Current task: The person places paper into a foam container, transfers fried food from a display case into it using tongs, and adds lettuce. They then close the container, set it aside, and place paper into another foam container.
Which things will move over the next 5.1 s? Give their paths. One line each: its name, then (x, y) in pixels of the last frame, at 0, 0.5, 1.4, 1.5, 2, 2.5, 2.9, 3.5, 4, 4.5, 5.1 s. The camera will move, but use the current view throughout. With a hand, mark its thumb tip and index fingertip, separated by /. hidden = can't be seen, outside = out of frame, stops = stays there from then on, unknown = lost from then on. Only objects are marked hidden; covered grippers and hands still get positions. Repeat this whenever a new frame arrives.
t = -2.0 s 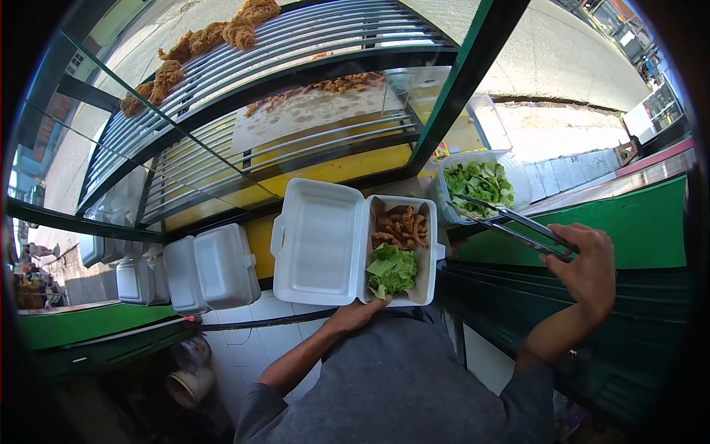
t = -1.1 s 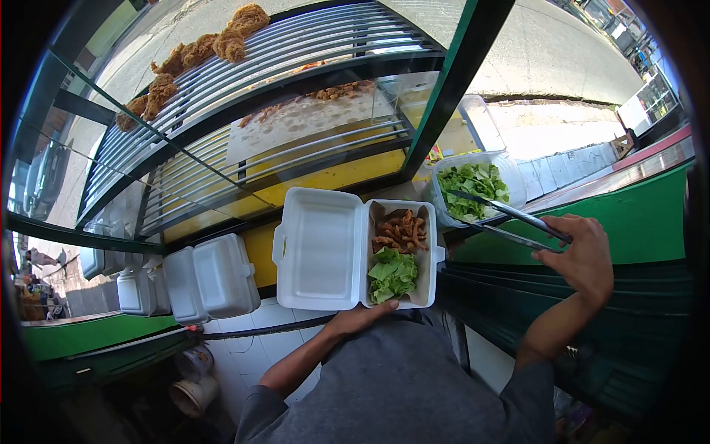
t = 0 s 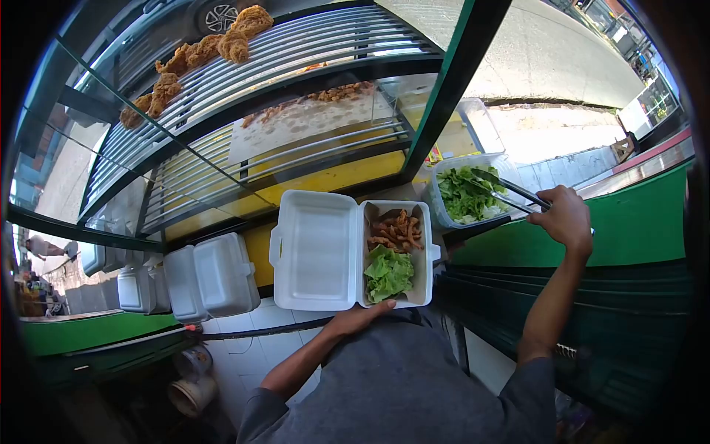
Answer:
white foam clamshell container: (357, 252) (359, 250) (359, 250) (359, 250) (341, 253) (311, 263) (296, 280) (282, 291) (281, 286) (280, 289) (276, 301)
metal tongs: (513, 193) (519, 233) (513, 233) (491, 256) (437, 270) (473, 92) (454, 33) (269, 103) (399, 199) (346, 177) (337, 187)
bunch of lettuce leaves: (477, 186) (449, 214) (401, 265) (401, 265) (380, 268) (354, 270) (339, 281) (326, 289) (325, 285) (325, 288) (319, 297)
sliding glass door: (306, 111) (306, 111) (306, 111) (306, 111) (306, 111) (306, 111) (279, 112) (215, 143) (206, 151) stops
left hand: (393, 302)/(387, 293) (396, 298)/(388, 290) (395, 298)/(391, 289) (397, 297)/(390, 289) (384, 298)/(378, 290) (355, 299)/(351, 287) (339, 310)/(331, 296) (330, 318)/(321, 305) (330, 315)/(316, 295) (329, 318)/(322, 310) (326, 326)/(313, 309)
right hand: (534, 218)/(541, 199) (547, 265)/(550, 236) (542, 263)/(546, 233) (532, 278)/(531, 245) (472, 282)/(471, 258) (440, 171)/(458, 135) (389, 121)/(408, 94) (237, 186)/(238, 141) (396, 236)/(400, 216) (335, 192)/(348, 167) (316, 208)/(323, 203)

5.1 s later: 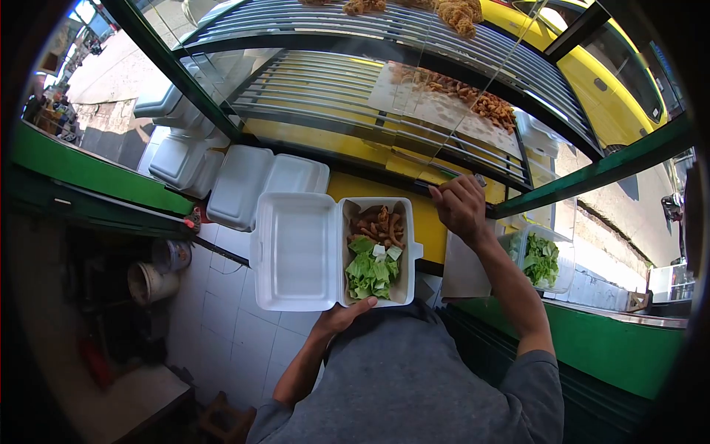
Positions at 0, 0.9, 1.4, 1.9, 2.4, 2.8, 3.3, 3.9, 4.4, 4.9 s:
white foam clamshell container: (337, 252) (359, 241) (366, 238) (370, 236) (405, 247) (406, 245) (396, 241) (407, 260) (580, 247) (577, 116)
metal tongs: (430, 184) (441, 172) stops
bunch of lettuce leaves: (373, 270) (390, 264) (395, 265) (397, 262) hidden hidden hidden hidden hidden hidden
sliding glass door: (372, 80) (420, 85) (446, 91) (454, 94) stops
left hand: (375, 300)/(367, 278) (386, 295)/(381, 272) (387, 293)/(385, 271) (394, 288)/(388, 266) (394, 304)/(400, 249) (403, 284)/(407, 251) (380, 271)/(366, 231) (365, 273)/(362, 240) (525, 279)/(534, 226) (512, 257)/(519, 230)
right hand: (432, 193)/(441, 193) (436, 123)/(447, 134) (521, 151)/(527, 168) (433, 253)/(429, 260) (440, 252)/(430, 258) (439, 253)/(433, 252) (428, 258)/(423, 256) (442, 260)/(452, 250) (610, 263)/(599, 245) (603, 136)/(594, 132)

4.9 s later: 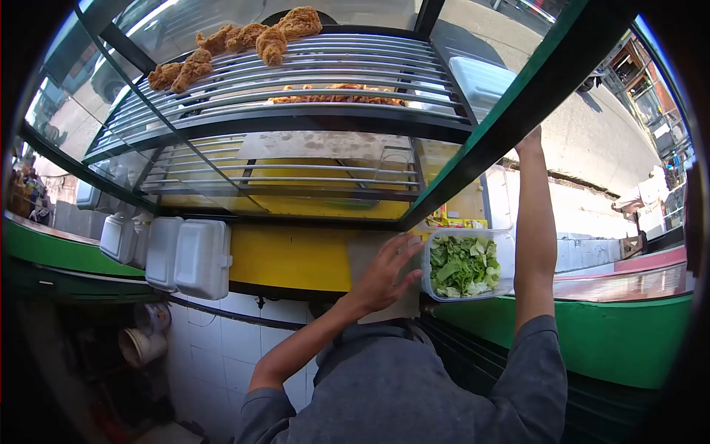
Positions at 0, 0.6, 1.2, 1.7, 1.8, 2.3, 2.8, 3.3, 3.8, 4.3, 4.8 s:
white foam clamshell container: (186, 256) (186, 256) (186, 256) (186, 256) (186, 256) (186, 256) (196, 254) stops
left hand: (420, 275)/(422, 244) (364, 274)/(352, 247) (364, 272)/(353, 246) (234, 307)/(228, 297) (193, 306)/(184, 297) (149, 288)/(142, 277) (160, 287)/(157, 277) (165, 289)/(160, 277) (164, 288)/(160, 275) (165, 288)/(164, 280) (166, 290)/(164, 280)
right hand: (524, 97)/(515, 97) (498, 90)/(489, 88) (542, 111)/(531, 102) (485, 298)/(514, 215) (288, 316)/(310, 247) (165, 295)/(153, 278) (171, 291)/(150, 270) (167, 289)/(153, 269) (167, 288)/(154, 268) (167, 287)/(164, 278) (166, 288)/(159, 276)

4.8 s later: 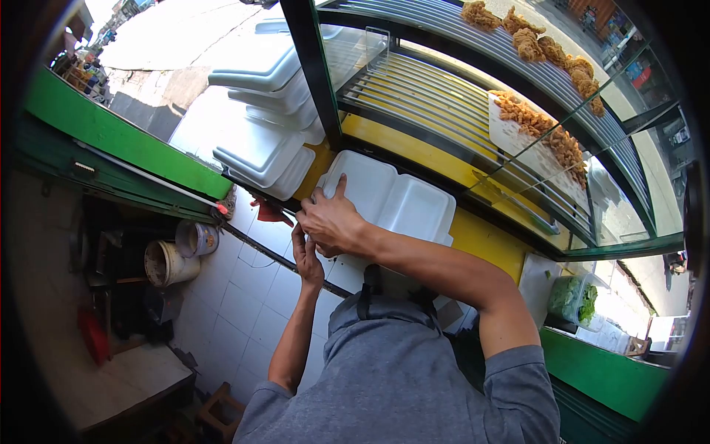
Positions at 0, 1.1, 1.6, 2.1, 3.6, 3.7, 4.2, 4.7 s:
white foam clamshell container: (386, 208) (503, 272) (498, 270) (473, 260) stops
brown paper sheet: (538, 287) (538, 287) (538, 287) (538, 287) (564, 281) (555, 271) (520, 272) (511, 269)
left hand: (307, 237)/(304, 222) (453, 299)/(480, 249) (454, 261)/(453, 254) (448, 252)/(445, 231) (505, 277)/(511, 242) (544, 309)/(541, 254) (518, 264)/(511, 262) (510, 266)/(508, 232)
right hand: (323, 238)/(313, 218) (530, 304)/(529, 290) (544, 284)/(560, 277) (519, 274)/(527, 267) (583, 291)/(580, 290) (563, 287)/(564, 285) (545, 281)/(544, 272) (531, 270)/(532, 274)

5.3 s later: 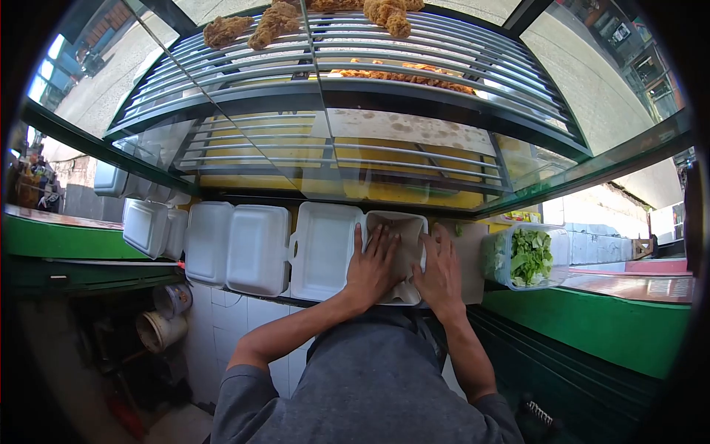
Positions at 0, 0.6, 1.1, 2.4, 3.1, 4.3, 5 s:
white foam clamshell container: (357, 253) (357, 253) (357, 253) (362, 258) (343, 260) (356, 256) (376, 253)
brown paper sheet: (396, 255) (394, 257) (394, 256) (393, 261) (374, 266) (395, 256) (414, 257)
left hand: (403, 275)/(396, 236) (383, 275)/(390, 234) (374, 266)/(387, 234) (334, 310)/(324, 306) (353, 333)/(353, 301) (361, 288)/(369, 297) (387, 294)/(390, 296)
right hand: (421, 261)/(426, 236) (409, 262)/(402, 236) (407, 261)/(399, 234) (418, 265)/(433, 242) (404, 275)/(410, 257) (402, 280)/(393, 248) (419, 291)/(397, 259)

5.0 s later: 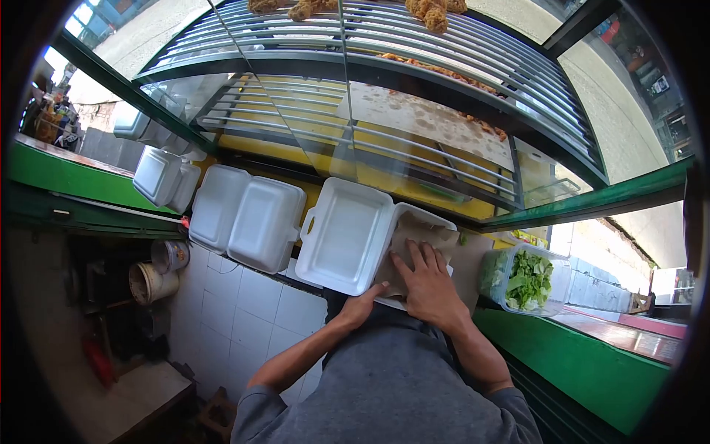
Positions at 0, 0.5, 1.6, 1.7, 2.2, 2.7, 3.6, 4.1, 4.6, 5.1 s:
metal tongs: hidden hidden (419, 183) (419, 183) (419, 183) (419, 183) (419, 183) (412, 179) (425, 213) (467, 210)
white foam clamshell container: (377, 244) (329, 245) (255, 223) (257, 222) (250, 224) (248, 226) (295, 234) (296, 234) (308, 231) (309, 229)
brown paper sheet: (414, 255) (370, 252) (294, 228) (297, 227) (288, 224) (283, 230) (328, 246) (330, 241) (344, 238) (344, 238)
sliding glass door: (422, 105) (422, 105) (320, 92) (305, 91) (276, 90) stops
left hand: (379, 287)/(382, 290) (324, 292)/(333, 284) (262, 274)/(260, 264) (262, 277)/(260, 265) (260, 275)/(259, 262) (258, 275)/(267, 265) (296, 283)/(296, 276) (299, 278)/(302, 266) (312, 276)/(317, 272) (310, 274)/(315, 272)
right hand: (412, 290)/(396, 252) (371, 258)/(354, 233) (378, 169)/(404, 135) (358, 164)/(361, 131) (284, 197)/(288, 193) (298, 206)/(305, 193) (347, 213)/(365, 219) (409, 183)/(443, 155) (439, 247)/(448, 237) (478, 267)/(500, 239)

